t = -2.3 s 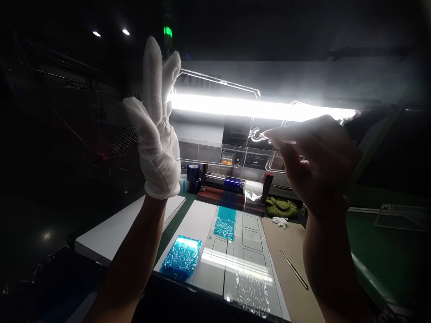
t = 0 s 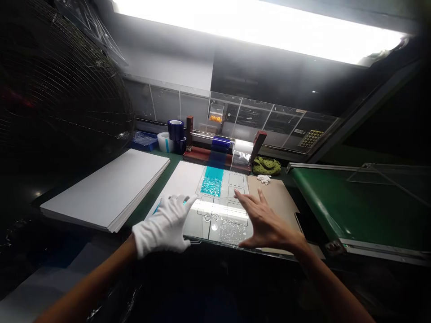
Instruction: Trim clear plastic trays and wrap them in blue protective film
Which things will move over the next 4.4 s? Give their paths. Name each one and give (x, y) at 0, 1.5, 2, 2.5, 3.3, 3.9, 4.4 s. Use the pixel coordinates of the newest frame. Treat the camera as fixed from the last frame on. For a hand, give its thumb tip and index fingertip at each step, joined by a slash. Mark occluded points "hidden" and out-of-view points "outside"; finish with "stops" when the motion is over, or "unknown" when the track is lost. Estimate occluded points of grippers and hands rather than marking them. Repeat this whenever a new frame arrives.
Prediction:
clear plastic tray: (199, 223) (226, 213) (229, 210) (231, 237) (214, 270) (200, 238) (233, 223)
clear plastic tray: (239, 226) (258, 185) (258, 190) stops
trimming knife: (269, 215) (269, 215) (268, 213) (245, 233) (226, 265) (259, 228) (274, 231)
left hand: (194, 243)/(201, 201) (233, 218)/(216, 207) (240, 216)/(222, 200) (239, 261)/(234, 207) (220, 310)/(221, 226) (207, 259)/(196, 215) (195, 226)/(226, 239)
right hand: (235, 249)/(231, 192) (256, 192)/(261, 177) (265, 203)/(264, 205) (250, 249)/(249, 243) outside/(230, 286) (257, 229)/(254, 225) (241, 225)/(243, 206)

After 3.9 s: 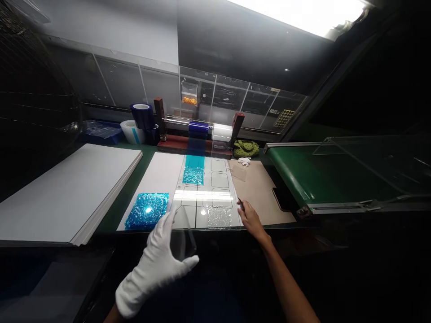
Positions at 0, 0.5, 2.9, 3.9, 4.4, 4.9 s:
clear plastic tray: (183, 233) (218, 209) (220, 198) stops
clear plastic tray: (238, 173) (238, 173) (241, 168) (200, 223) (204, 223) (194, 225)
trimming knife: (242, 208) (256, 208) stops
left hand: (193, 252)/(176, 211) (177, 221)/(211, 227) unknown
right hand: (241, 211)/(237, 207) (225, 210)/(226, 192) (242, 162)/(239, 166) (211, 209)/(207, 217) (213, 208)/(210, 217) (214, 215)/(210, 221)

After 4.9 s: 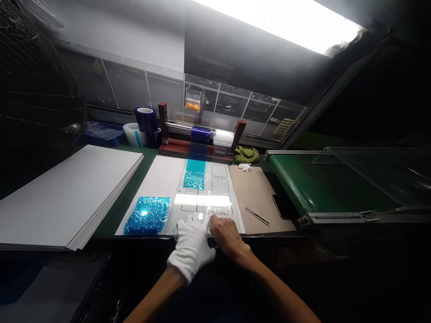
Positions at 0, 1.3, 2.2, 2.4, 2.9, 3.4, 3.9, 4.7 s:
clear plastic tray: (195, 231) hidden (211, 242) (216, 251) (217, 263) (218, 257) (213, 247) (195, 216)
trimming knife: (257, 216) (257, 216) (233, 230) (229, 242) (227, 249) (229, 251) (237, 246) (265, 216)
right hand: (217, 222)/(212, 228) (289, 233)/(288, 234) (235, 230)/(232, 239) (231, 304)/(234, 257) outside/(235, 263) (220, 309)/(237, 266) (224, 290)/(244, 260) (234, 225)/(244, 204)

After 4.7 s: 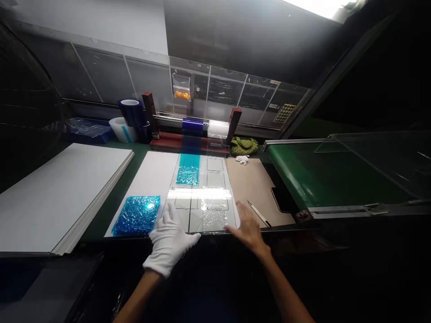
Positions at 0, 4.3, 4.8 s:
clear plastic tray: (182, 218) (214, 177) (214, 177)
right hand: (226, 224)/(237, 201) (224, 191)/(224, 198) (196, 178)/(194, 186)

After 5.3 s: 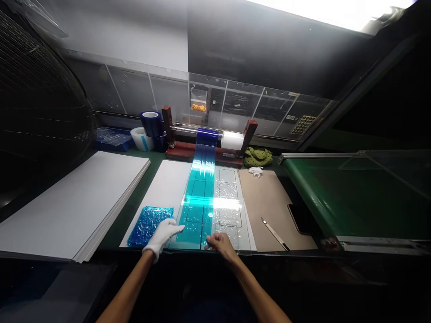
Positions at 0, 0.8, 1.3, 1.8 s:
trimming knife: (275, 234) (275, 234) (274, 232) (239, 223)
left hand: (185, 227)/(176, 231) (176, 248)/(167, 258) (193, 253)/(188, 248) (213, 232)/(213, 225)
right hand: (206, 235)/(210, 245) (202, 256)/(204, 267) (272, 227)/(272, 225) (235, 220)/(232, 222)

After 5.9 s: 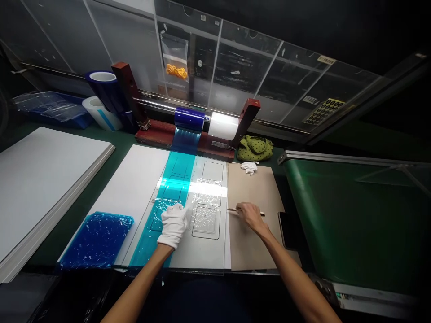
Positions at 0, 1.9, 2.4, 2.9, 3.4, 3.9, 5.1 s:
clear plastic tray: (205, 220) (173, 186) stops
trimming knife: (245, 211) (235, 241) (227, 235) (190, 232) (161, 232) (180, 238) (185, 219)
tray covered in blue film: (150, 250) (150, 250) (150, 250) (150, 250) (148, 254) (143, 257) (78, 246)
left hand: (191, 211)/(190, 206) (172, 175)/(167, 175) unknown
right hand: (239, 211)/(236, 213) (231, 241)/(232, 241) (225, 237)/(224, 236) (193, 235)/(177, 226) (157, 233)/(145, 233) (182, 236)/(169, 237) (188, 220)/(175, 215)

